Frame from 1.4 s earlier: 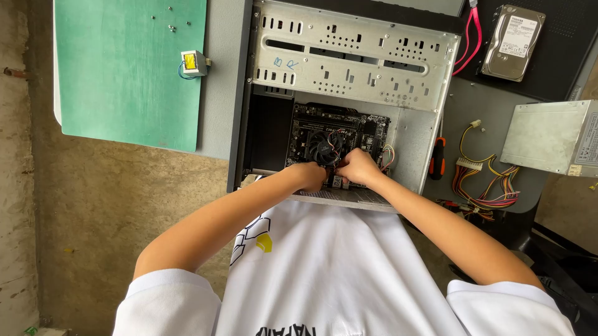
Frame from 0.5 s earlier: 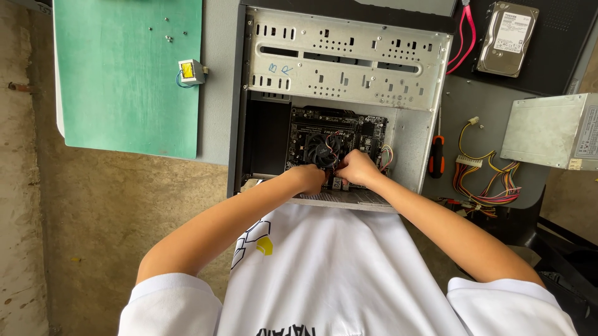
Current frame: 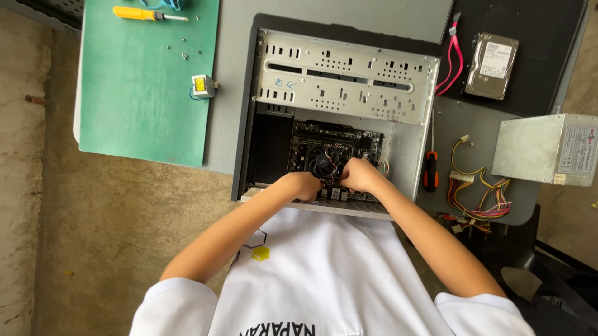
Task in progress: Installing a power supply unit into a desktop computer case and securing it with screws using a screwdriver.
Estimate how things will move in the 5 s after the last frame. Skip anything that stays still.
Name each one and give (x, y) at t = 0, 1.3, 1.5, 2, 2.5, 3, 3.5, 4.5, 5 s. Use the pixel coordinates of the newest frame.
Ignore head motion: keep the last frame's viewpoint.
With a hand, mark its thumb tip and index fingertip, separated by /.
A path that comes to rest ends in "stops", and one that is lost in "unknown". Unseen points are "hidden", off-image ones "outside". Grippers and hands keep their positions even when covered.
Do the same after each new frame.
open desktop computer case: (336, 118) (336, 120) (336, 120) (335, 121) (334, 118) (338, 117) (337, 116) (332, 116) (369, 77)
grey power supply unit with cables: (548, 149) (548, 149) (548, 149) (548, 149) (548, 149) (547, 151) (543, 154) outside outside
left hand: (311, 190)/(312, 194) (239, 152)/(236, 129) (240, 152)/(238, 131) (240, 155)/(238, 132) (240, 150)/(237, 131) (241, 149)/(237, 130) (241, 148)/(238, 130) (242, 149)/(238, 129) (330, 149)/(317, 84)
right hand: (342, 183)/(341, 184) (412, 170)/(414, 170) (414, 165)/(417, 164) (442, 159)/(447, 157) (580, 150)/outside (545, 144)/outside (534, 150)/(583, 156) outside unknown

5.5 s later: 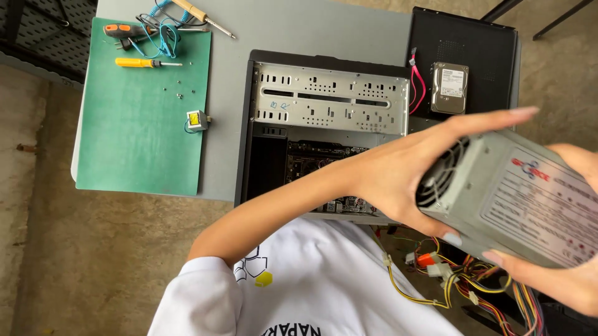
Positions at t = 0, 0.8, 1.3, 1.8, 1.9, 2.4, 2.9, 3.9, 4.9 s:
grey power supply unit with cables: (519, 198) (379, 158) (321, 140) (327, 144) (322, 142) (294, 133) (258, 136) (238, 157) (283, 160)
left hand: (459, 241)/(514, 117) (335, 190)/(323, 98) (294, 175)/(262, 87) (295, 178)/(267, 99) (296, 181)/(257, 105) (273, 180)/(207, 116) (256, 185)/(173, 144) (258, 206)/(158, 195) (289, 198)/(217, 153)
right hand: (494, 251)/(520, 162) (535, 180)/(481, 129) (421, 276)/(412, 215) (412, 258)/(415, 250) (427, 263)/(435, 238) (462, 256)/(437, 239) (427, 207)/(418, 207) (379, 166)/(374, 137) (352, 200)/(408, 133)

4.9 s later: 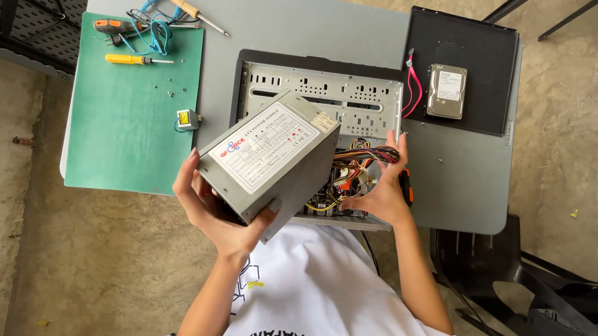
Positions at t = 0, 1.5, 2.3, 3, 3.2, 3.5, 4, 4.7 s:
grey power supply unit with cables: (269, 163) (243, 168) (209, 142) (254, 148) (261, 146) (266, 148) (261, 148) (268, 155)
left hand: (272, 204)/(196, 156) (203, 212)/(148, 158) (170, 213)/(137, 172) (268, 184)/(195, 151) (274, 176)/(212, 142) (282, 173)/(228, 133) (279, 169)/(220, 140) (284, 176)/(234, 146)
right hand: (343, 205)/(403, 137) (381, 126)/(332, 162) (432, 169)/(483, 85) (361, 199)/(356, 173) (349, 204)/(361, 211) (347, 204)/(332, 222) (339, 191)/(345, 187) (328, 194)/(338, 197)

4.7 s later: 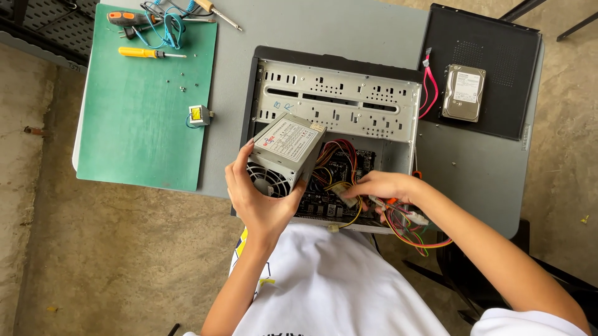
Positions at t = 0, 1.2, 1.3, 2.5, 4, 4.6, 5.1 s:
grey power supply unit with cables: (284, 155) (282, 151) (284, 153) (281, 164) (273, 169) (270, 166) (269, 163)
left hand: (299, 177)/(251, 145) (299, 174)/(260, 176) (304, 175)/(262, 176) (295, 205)/(254, 175) (242, 162)/(238, 152) (270, 174)/(238, 153) (284, 184)/(238, 157)
right hand: (341, 195)/(350, 197) (333, 161)/(341, 149) (323, 146)/(324, 139) (283, 156)/(297, 136) (277, 163)/(293, 138) (265, 162)/(283, 131) (269, 148)/(280, 129)

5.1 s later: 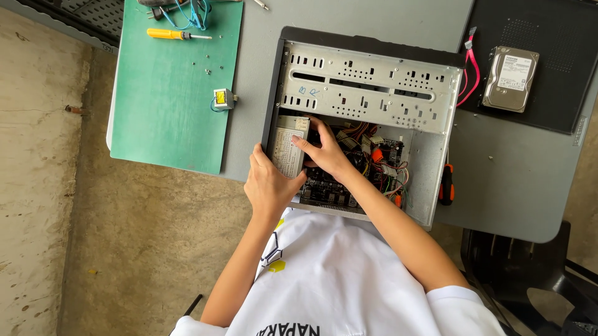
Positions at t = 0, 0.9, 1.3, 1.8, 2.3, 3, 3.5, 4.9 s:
grey power supply unit with cables: (290, 151) (287, 162) (289, 163) (285, 163) (285, 163) (288, 166) (290, 165) (292, 159)
left hand: (305, 174)/(259, 144) (256, 162)/(262, 149) (289, 209)/(252, 175) (278, 193)/(260, 173) (278, 193)/(260, 178) (259, 191)/(253, 161) (272, 188)/(257, 151) (384, 173)/(401, 161)
right hand: (291, 136)/(303, 117) (286, 143)/(289, 134) (291, 139)/(295, 131) (296, 179)/(297, 130) (298, 151)/(294, 130) (296, 144)/(291, 135) (295, 143)/(293, 129) (470, 193)/(463, 189)

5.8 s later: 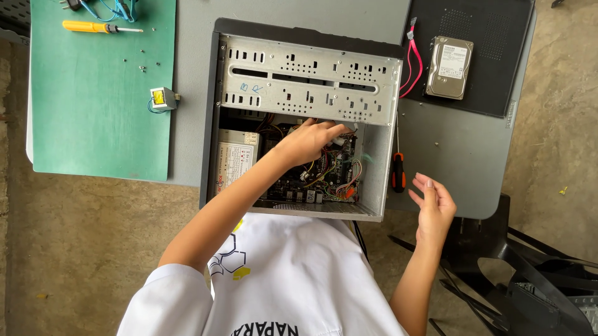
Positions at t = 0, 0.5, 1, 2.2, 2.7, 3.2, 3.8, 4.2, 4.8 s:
left hand: (310, 144)/(342, 133) (295, 150)/(330, 150) (304, 167)/(307, 170) (338, 195)/(326, 197) (325, 189)/(332, 188) (340, 200)/(335, 184) (341, 188)/(334, 191) (347, 191)/(339, 188) (338, 182)/(357, 182)
right hand: (428, 181)/(421, 176) (437, 180)/(429, 174) (432, 172)/(425, 166) (428, 174)/(421, 168) (427, 174)/(420, 170) (427, 172)/(421, 169) (386, 168)/(385, 168) (387, 170)/(386, 170) (393, 182)/(393, 180)

